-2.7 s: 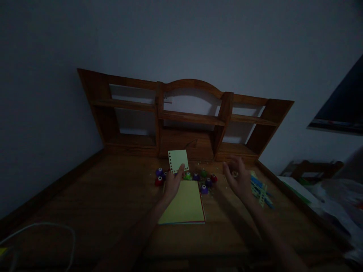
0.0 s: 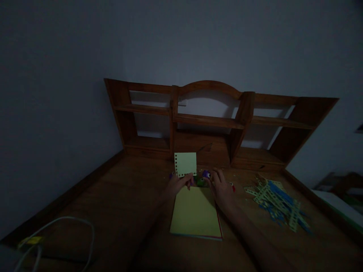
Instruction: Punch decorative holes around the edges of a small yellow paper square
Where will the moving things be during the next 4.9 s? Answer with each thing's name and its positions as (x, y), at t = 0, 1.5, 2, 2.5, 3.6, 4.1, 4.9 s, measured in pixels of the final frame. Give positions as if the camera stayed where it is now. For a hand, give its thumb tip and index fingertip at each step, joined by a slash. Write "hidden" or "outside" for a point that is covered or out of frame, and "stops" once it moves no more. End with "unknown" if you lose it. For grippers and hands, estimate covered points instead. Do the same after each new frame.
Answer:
small yellow paper square with punched holes: (185, 164) (193, 165) (194, 167) (196, 168) (199, 172) stops
purple craft punch: (206, 175) (203, 182) (203, 182) (202, 182) (200, 186) stops
left hand: (193, 173)/(192, 182) (193, 175)/(193, 180) (194, 175)/(194, 182) (195, 177)/(195, 183) (196, 179)/(192, 188) (196, 180)/(193, 189) (198, 182)/(195, 190)
right hand: (207, 179)/(207, 172) (200, 187)/(203, 177) (200, 187)/(202, 178) (199, 188)/(203, 179) (201, 186)/(202, 189) stops

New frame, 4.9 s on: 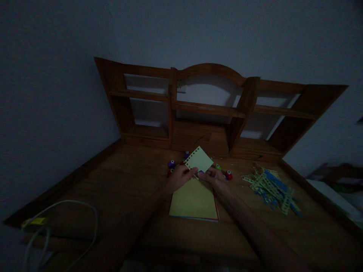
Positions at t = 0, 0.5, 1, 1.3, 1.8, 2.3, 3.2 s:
small yellow paper square with punched holes: (199, 161) (191, 154) (187, 152) stops
purple craft punch: (200, 174) (197, 173) (206, 171) (205, 171) (217, 162) (218, 160) (213, 172)
left hand: (197, 169)/(193, 177) (189, 161)/(186, 171) stops
right hand: (200, 174)/(202, 175) (196, 175)/(195, 172) (207, 163)/(203, 167) (208, 164)/(203, 168) (220, 156)/(212, 155) (215, 163)/(215, 153) (211, 173)/(211, 168)

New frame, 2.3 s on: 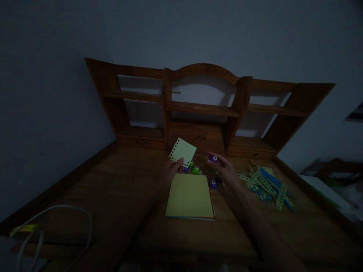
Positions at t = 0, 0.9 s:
purple craft punch: (213, 159) (209, 171)
right hand: (210, 162)/(211, 153) (207, 173)/(207, 167)

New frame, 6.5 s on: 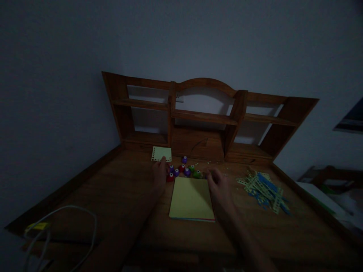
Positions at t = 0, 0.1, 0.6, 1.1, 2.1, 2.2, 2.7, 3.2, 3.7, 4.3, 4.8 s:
small yellow paper square with punched holes: (162, 154) (163, 155) (166, 156) (169, 157) (173, 153) (173, 153) (174, 152) (174, 151) (173, 151) (174, 152) (167, 151)
right hand: (210, 173)/(207, 173) (204, 177)/(202, 176) (205, 179)/(202, 177) (205, 180)/(201, 177) (206, 179)/(203, 176) (206, 179)/(203, 176) (205, 180)/(202, 177) (205, 180)/(202, 177) (203, 181)/(201, 180) (201, 183)/(200, 183) (200, 184)/(200, 184)

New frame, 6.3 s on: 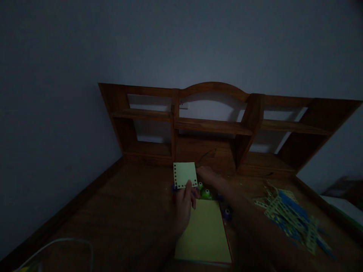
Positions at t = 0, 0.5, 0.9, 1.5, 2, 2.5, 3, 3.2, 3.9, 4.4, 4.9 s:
small yellow paper square with punched holes: (185, 175) (182, 174) (188, 175) (192, 175) (200, 178) (202, 180) (203, 180) (203, 180) (204, 184) (206, 178) (209, 178)
purple craft punch: hidden (204, 169) (228, 188) (228, 193) (231, 196) (237, 204) (235, 201) (237, 199) (231, 202) (223, 198) (219, 203)
left hand: (190, 182)/(198, 196) (187, 181)/(194, 195) (192, 183)/(199, 198) (195, 184)/(200, 199) (202, 188)/(205, 204) (204, 189)/(206, 205) (204, 190)/(206, 204) (204, 189)/(207, 204) (211, 197)/(208, 194) (207, 193)/(206, 198) (207, 194)/(207, 199)
right hand: (197, 175)/(191, 174) (203, 173)/(206, 170) (225, 192)/(230, 186) (226, 195)/(226, 190) (230, 189)/(228, 190) (232, 189)/(228, 192) (232, 187)/(225, 190) (228, 192)/(224, 190) (231, 191)/(225, 190) (222, 201)/(222, 192) (219, 208)/(218, 196)

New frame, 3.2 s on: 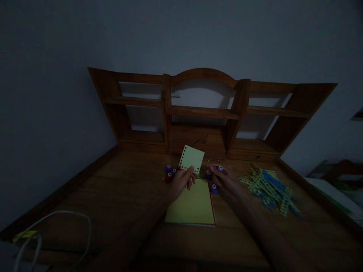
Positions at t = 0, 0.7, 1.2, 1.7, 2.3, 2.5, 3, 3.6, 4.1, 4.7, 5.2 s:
small yellow paper square with punched holes: (192, 159) (193, 164) (195, 158) (197, 157) (201, 160) (201, 160) (201, 162) (203, 165) (203, 166) (202, 166) (193, 159)
purple craft punch: (220, 171) (214, 174) (208, 171) (204, 175) stops
left hand: (193, 167)/(196, 180) (199, 173)/(198, 173) (195, 170)/(195, 175) (195, 171)/(195, 176) (198, 174)/(198, 177) (198, 174)/(198, 177) (199, 175)/(199, 177) (201, 178)/(200, 181) (201, 180)/(199, 184) (200, 177)/(198, 187) (193, 169)/(192, 180)
right hand: (214, 168)/(211, 167) (216, 166)/(211, 168) (208, 176)/(209, 169) (205, 181)/(205, 173) (205, 180)/(206, 174) (205, 179)/(206, 175) (205, 181)/(205, 174) (206, 177)/(207, 177) (206, 178)/(207, 180) (205, 178)/(205, 179) (206, 175)/(203, 172)

